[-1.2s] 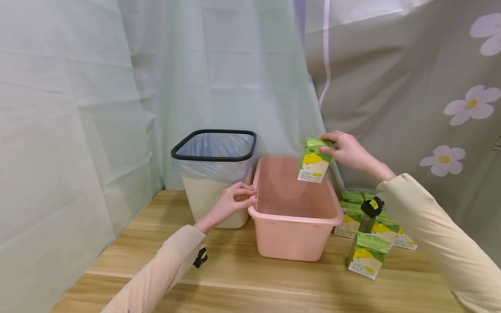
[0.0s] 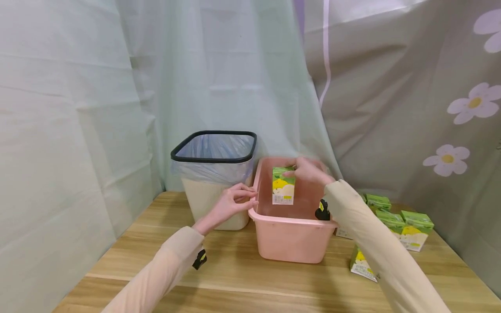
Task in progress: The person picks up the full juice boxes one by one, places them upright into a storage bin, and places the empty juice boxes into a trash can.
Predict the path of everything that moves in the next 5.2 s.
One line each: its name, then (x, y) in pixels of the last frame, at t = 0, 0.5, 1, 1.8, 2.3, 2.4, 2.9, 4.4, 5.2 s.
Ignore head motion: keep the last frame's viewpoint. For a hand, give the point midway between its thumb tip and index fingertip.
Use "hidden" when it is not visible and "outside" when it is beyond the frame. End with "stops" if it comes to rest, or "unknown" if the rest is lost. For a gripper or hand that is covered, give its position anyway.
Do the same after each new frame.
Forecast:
green and yellow juice box: (283, 186) (279, 198) (275, 204) (278, 208) stops
green and yellow juice box: (342, 233) (342, 233) (342, 233) (342, 233) (342, 233) (342, 233) (342, 233) (342, 233) (352, 223)
right hand: (274, 174) (273, 189) (267, 196) (274, 202) (277, 174) (281, 172) (314, 167) (344, 208) (344, 212)

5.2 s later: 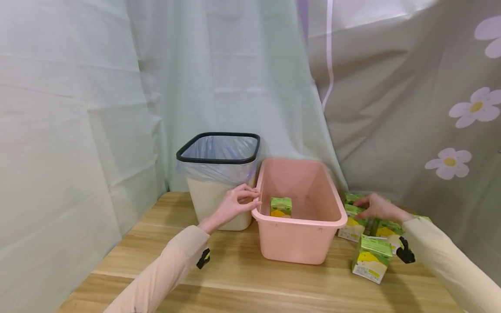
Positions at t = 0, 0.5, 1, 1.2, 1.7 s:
green and yellow juice box: (353, 223) (357, 210) (364, 199) (366, 194) hidden
right hand: (345, 213) (352, 199) (362, 187) (365, 182) unknown

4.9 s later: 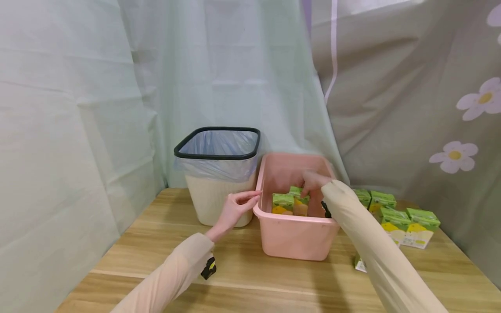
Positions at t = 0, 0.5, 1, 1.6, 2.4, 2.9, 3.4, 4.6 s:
green and yellow juice box: (381, 203) (381, 203) (381, 203) (381, 203) (381, 203) (381, 203) (385, 208) (394, 196)
right hand: (295, 193) (294, 184) (308, 163) (353, 178) (374, 193) (377, 197) (378, 200) (385, 185)

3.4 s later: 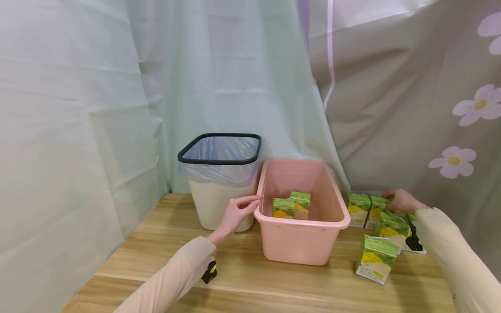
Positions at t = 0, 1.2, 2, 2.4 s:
green and yellow juice box: (378, 210) (384, 197) (379, 171) hidden
right hand: (378, 205) (384, 189) (381, 158) unknown

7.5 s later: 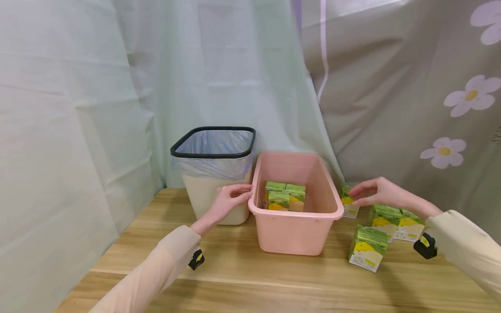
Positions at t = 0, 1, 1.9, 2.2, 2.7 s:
left hand: (243, 191) (188, 146) (169, 145) (170, 146) unknown
right hand: (344, 201) (360, 229) (362, 234) (362, 233) unknown

